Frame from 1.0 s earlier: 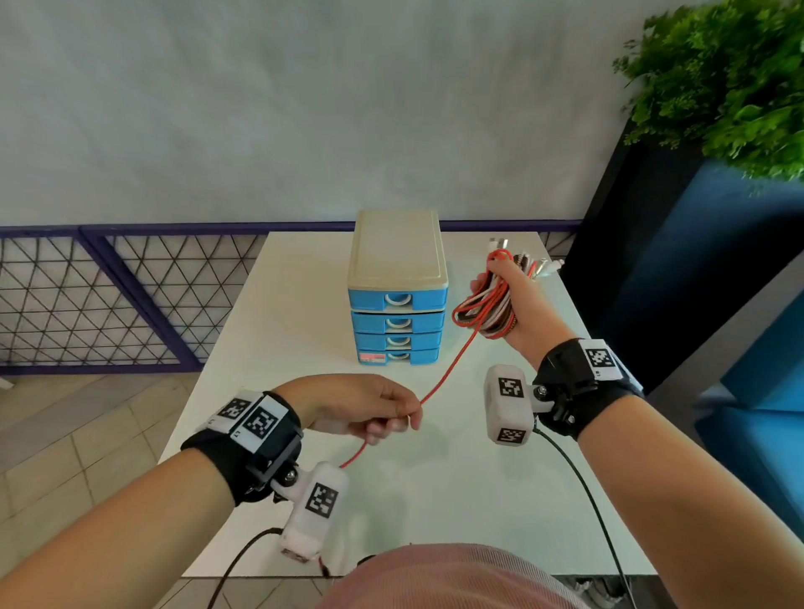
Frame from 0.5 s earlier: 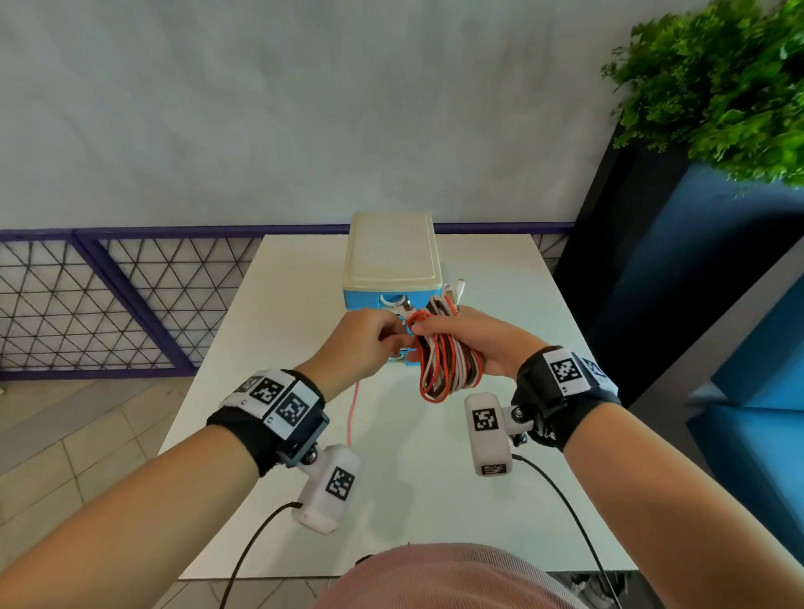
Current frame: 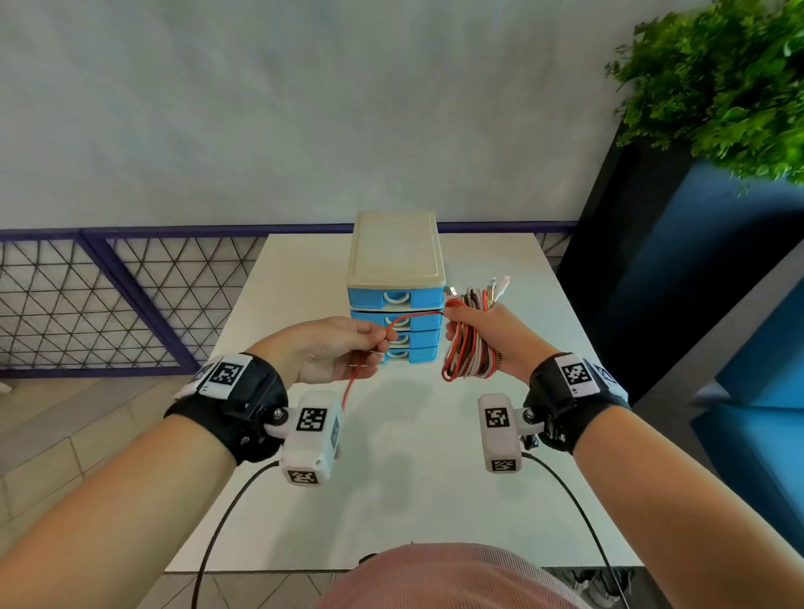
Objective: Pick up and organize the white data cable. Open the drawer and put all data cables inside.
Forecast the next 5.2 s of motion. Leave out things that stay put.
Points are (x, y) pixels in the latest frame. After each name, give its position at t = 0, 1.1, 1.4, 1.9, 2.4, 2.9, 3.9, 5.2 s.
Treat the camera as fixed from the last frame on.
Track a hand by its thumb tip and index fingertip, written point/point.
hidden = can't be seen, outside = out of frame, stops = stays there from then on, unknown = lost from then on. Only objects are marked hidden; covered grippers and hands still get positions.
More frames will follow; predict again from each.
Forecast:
bundle of red, white and black data cables: (471, 337) (467, 322) (440, 337) (432, 374) (432, 375) (385, 343) (385, 319) (397, 307)
blue plastic drawer with white handle: (396, 299) (396, 299) (396, 299) (396, 299) (396, 299) (396, 299) (396, 299) (387, 323)
left hand: (386, 333)/(396, 338) (405, 341)/(408, 345) (417, 319)/(397, 296) (397, 352)/(429, 299) (401, 355)/(400, 341) (374, 362)/(374, 351) (338, 289)/(371, 279) (372, 343)/(376, 271)
right hand: (444, 311)/(444, 318) (447, 287)/(439, 299) (412, 306)/(405, 316) (387, 361)/(388, 362) (384, 376)/(403, 368) (399, 388)/(397, 307) (412, 326)/(403, 307) (426, 326)/(432, 305)

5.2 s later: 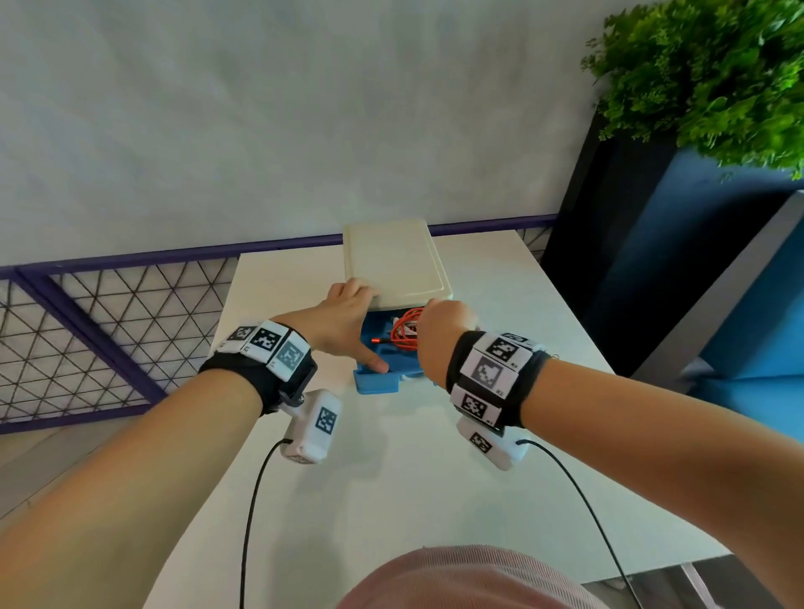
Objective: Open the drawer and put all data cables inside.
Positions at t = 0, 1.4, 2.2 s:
bundle of red, white and black data cables: (407, 329) (400, 329) (390, 318)
left hand: (387, 372)/(378, 292) (395, 376)/(382, 297) (386, 341)/(378, 300)
right hand: (442, 347)/(443, 323) (401, 350)/(396, 350) (415, 315)/(408, 318)

